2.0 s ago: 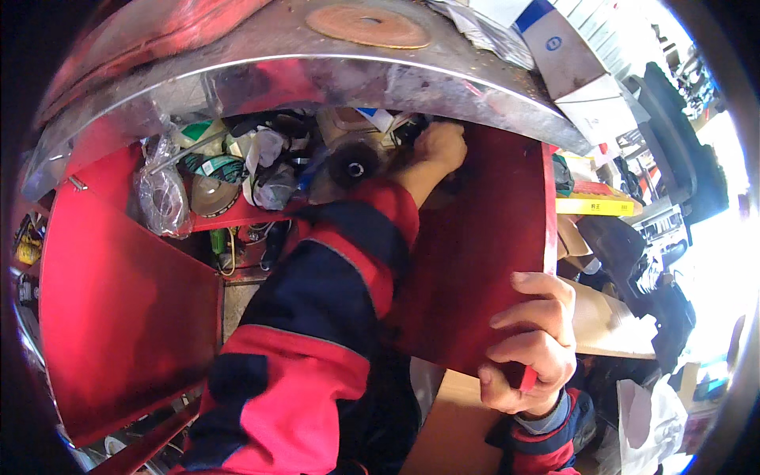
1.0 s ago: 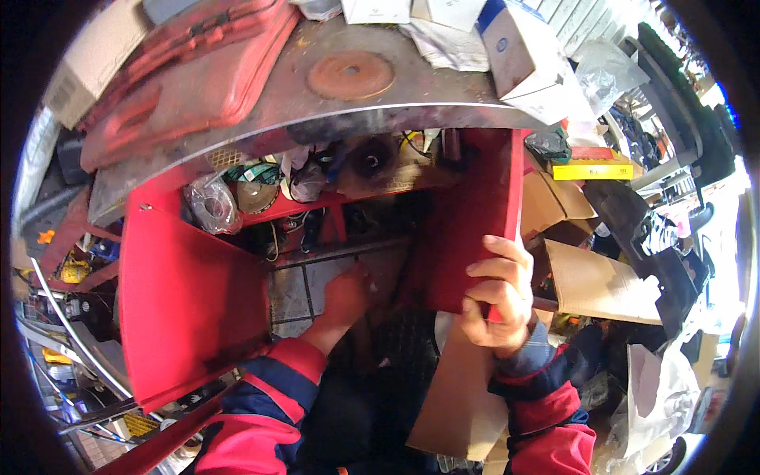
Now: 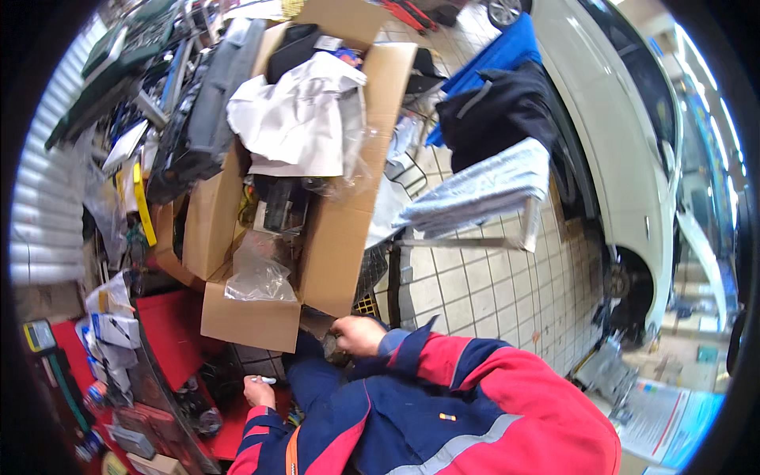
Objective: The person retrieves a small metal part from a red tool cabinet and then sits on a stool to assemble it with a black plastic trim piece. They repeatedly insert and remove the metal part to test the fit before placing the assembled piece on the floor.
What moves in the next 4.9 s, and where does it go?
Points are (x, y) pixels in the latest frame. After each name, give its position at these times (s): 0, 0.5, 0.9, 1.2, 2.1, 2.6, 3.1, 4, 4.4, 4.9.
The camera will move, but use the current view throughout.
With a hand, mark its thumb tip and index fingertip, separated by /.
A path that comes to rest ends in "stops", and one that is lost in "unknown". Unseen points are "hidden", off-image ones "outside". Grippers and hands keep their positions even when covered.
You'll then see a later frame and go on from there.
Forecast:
small white glue bottle: (264, 380) (313, 352) (394, 329) (478, 293) (577, 183) (572, 95) (534, 36) outside outside outside
left hand: (259, 377)/(256, 378) (309, 351)/(307, 347) (392, 329)/(389, 320) (482, 297)/(478, 289) (585, 181)/(578, 181) (577, 94)/(571, 94) (541, 32)/(536, 35) outside outside outside
right hand: (345, 342)/(338, 332) (436, 369)/(436, 361) (450, 328)/(445, 317) (480, 302)/(469, 292) (573, 189)/(568, 188) (572, 99)/(570, 101) (537, 42)/(532, 41) outside outside outside

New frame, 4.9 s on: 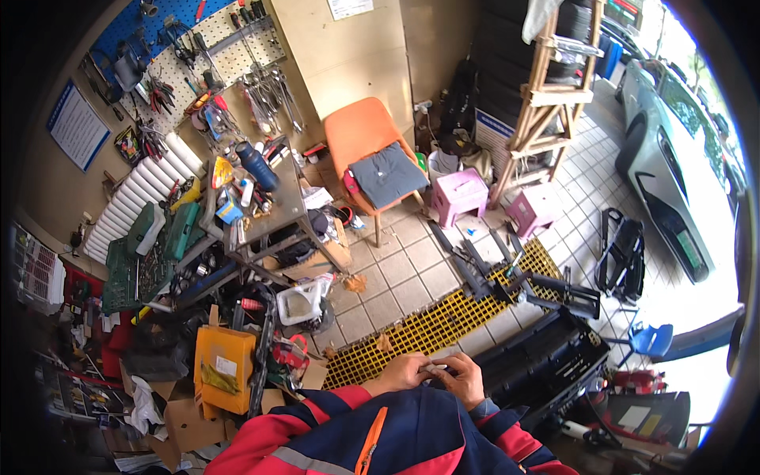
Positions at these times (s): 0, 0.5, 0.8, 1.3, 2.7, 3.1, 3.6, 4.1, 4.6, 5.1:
small white glue bottle: (432, 369) (391, 241) (378, 185) (381, 144) (347, 151) (357, 166) (418, 165) (513, 177) (601, 190) (608, 176)
small grimy metal part: hidden hidden hidden hidden hidden hidden hidden hidden (592, 184) (604, 166)
left hand: (432, 375)/(428, 369) (393, 255)/(390, 251) (384, 193)/(382, 193) (378, 145)/(377, 144) (345, 153)/(347, 156) (359, 171)/(361, 173) (417, 168)/(417, 172) (510, 180)/(510, 184) (600, 189)/(601, 195) (607, 177)/(609, 182)
right hand: (434, 372)/(435, 363) (391, 236)/(388, 232) (380, 175)/(379, 173) (385, 139)/(391, 147) (349, 145)/(357, 147) (364, 157)/(370, 162) (428, 168)/(430, 174) (520, 177)/(522, 183) (560, 183)/(558, 196) (594, 159)/(586, 163)

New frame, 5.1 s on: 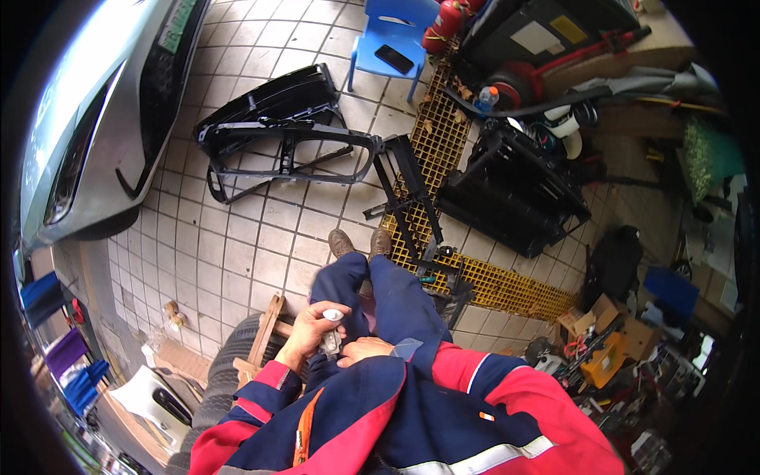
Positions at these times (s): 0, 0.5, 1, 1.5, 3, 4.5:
small white glue bottle: (332, 316) (351, 208) (362, 206) (373, 213) (401, 235) (398, 254)
small white bottle cap: (332, 312) (352, 203) (363, 196) (377, 202) hidden (408, 253)
small grimy metal part: (331, 343) (345, 228) (349, 230) (354, 234) hidden (376, 263)
left hand: (338, 318)/(344, 308) (356, 215)/(360, 211) (363, 214)/(367, 210) (375, 218)/(377, 215) (403, 239)/(397, 235) (399, 251)/(404, 254)
right hand: (339, 366)/(351, 363) (360, 252)/(367, 249) (350, 258)/(357, 253) (331, 276)/(335, 272) (406, 227)/(406, 230) (407, 254)/(410, 252)

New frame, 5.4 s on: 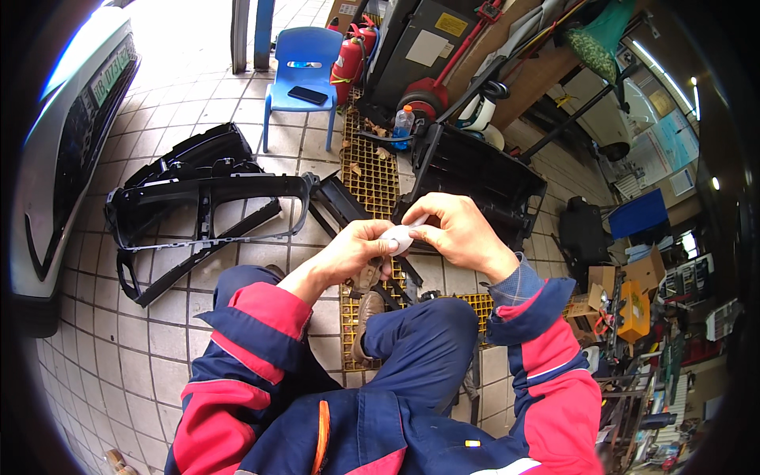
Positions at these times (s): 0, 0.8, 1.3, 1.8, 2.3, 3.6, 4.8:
small white glue bottle: (397, 239) (389, 239) (372, 214) (357, 223) (327, 224) (352, 229) (388, 263)
small white bottle cap: (417, 223) (430, 227) (426, 222) (458, 290) (426, 292) (436, 293) hidden
small grimy metal part: (365, 277) (364, 277) (356, 256) (357, 257) (339, 258) (356, 263) (367, 297)
long black plastic trim slat: (425, 318) (425, 318) (425, 318) (425, 318) (425, 318) (430, 326) (493, 252)
left hand: (398, 244)/(406, 242) (391, 249)/(401, 242) (376, 223)/(382, 214) (361, 230)/(360, 225) (337, 231)/(320, 221) (356, 232)/(352, 228) (387, 267)/(391, 262)
right hand: (416, 231)/(411, 221) (441, 222)/(426, 215) (433, 219)/(425, 212) (458, 280)/(460, 276) (427, 290)/(429, 288) (414, 330)/(408, 335) (462, 247)/(467, 235)

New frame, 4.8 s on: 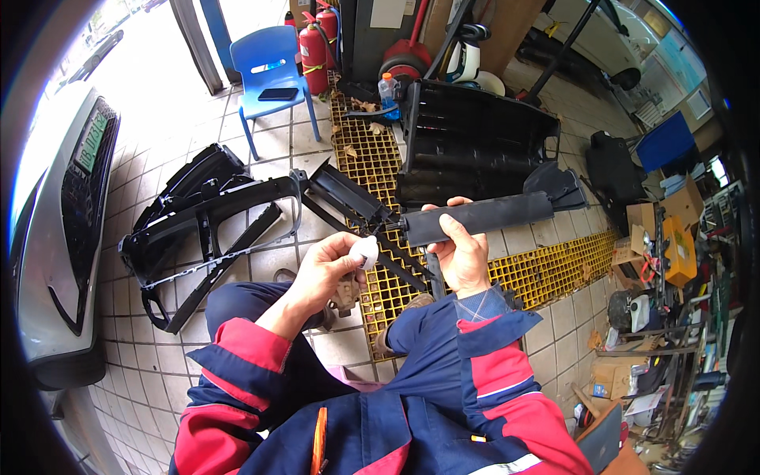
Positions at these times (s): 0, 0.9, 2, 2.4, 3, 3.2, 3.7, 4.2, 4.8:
small white glue bottle: (363, 252) (358, 247) (358, 245) (358, 246) (359, 246) (358, 246) (357, 244) stops
small grimy metal part: (346, 293) (341, 289) (337, 284) stops
left hand: (362, 256)/(367, 250) (359, 248)/(361, 244) (358, 247)/(358, 243) (358, 247)/(359, 242) (357, 249)/(358, 243) (357, 248)/(359, 243) (358, 247)/(359, 240) (349, 244)/(350, 238) (350, 244)/(351, 239)
right hand: (446, 217)/(452, 199) (432, 223)/(440, 202) (426, 225)/(432, 206) stops

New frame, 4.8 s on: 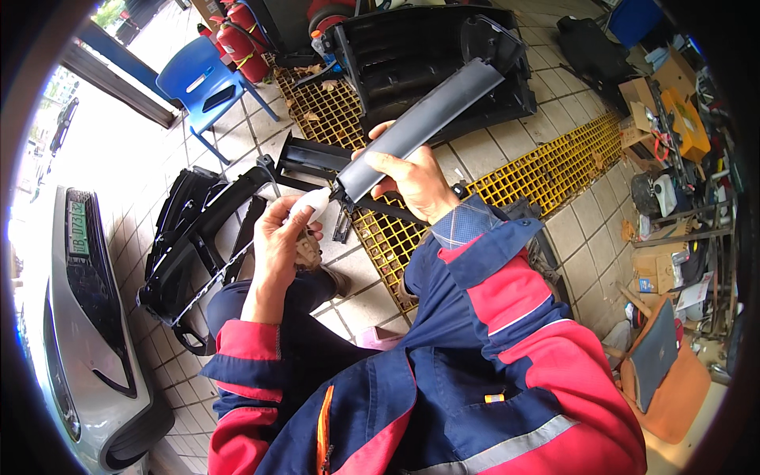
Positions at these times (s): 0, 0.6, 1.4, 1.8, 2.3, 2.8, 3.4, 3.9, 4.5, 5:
small white glue bottle: (311, 204) (338, 213) (324, 232) (326, 236) (322, 227) (322, 227) (322, 227) (322, 227) hidden hidden
small grimy metal part: (306, 251) (321, 251) hidden hidden hidden (373, 290) (384, 285) (369, 276) (332, 256) (298, 225)
long black plastic trim slat: (417, 129) (448, 128) (439, 123) (437, 129) (434, 123) (434, 127) (433, 126) (478, 115) (446, 132) (394, 140)
left hand: (309, 208)/(311, 201) (334, 218)/(332, 215) (328, 237)/(325, 234) (327, 244)/(324, 240) (352, 262)/(353, 258) (379, 278)/(380, 272) (386, 270)/(386, 263) (391, 224)/(398, 195) (337, 219)/(335, 209) (279, 205)/(287, 191)
right hand: (371, 154)/(372, 135) (400, 148)/(402, 125) (421, 135)/(434, 117) (420, 138)/(445, 125) (414, 136)/(421, 116) (411, 142)/(421, 125) (414, 140)/(430, 125) (432, 126)/(439, 110) (413, 140)/(414, 125) (367, 156)/(366, 138)

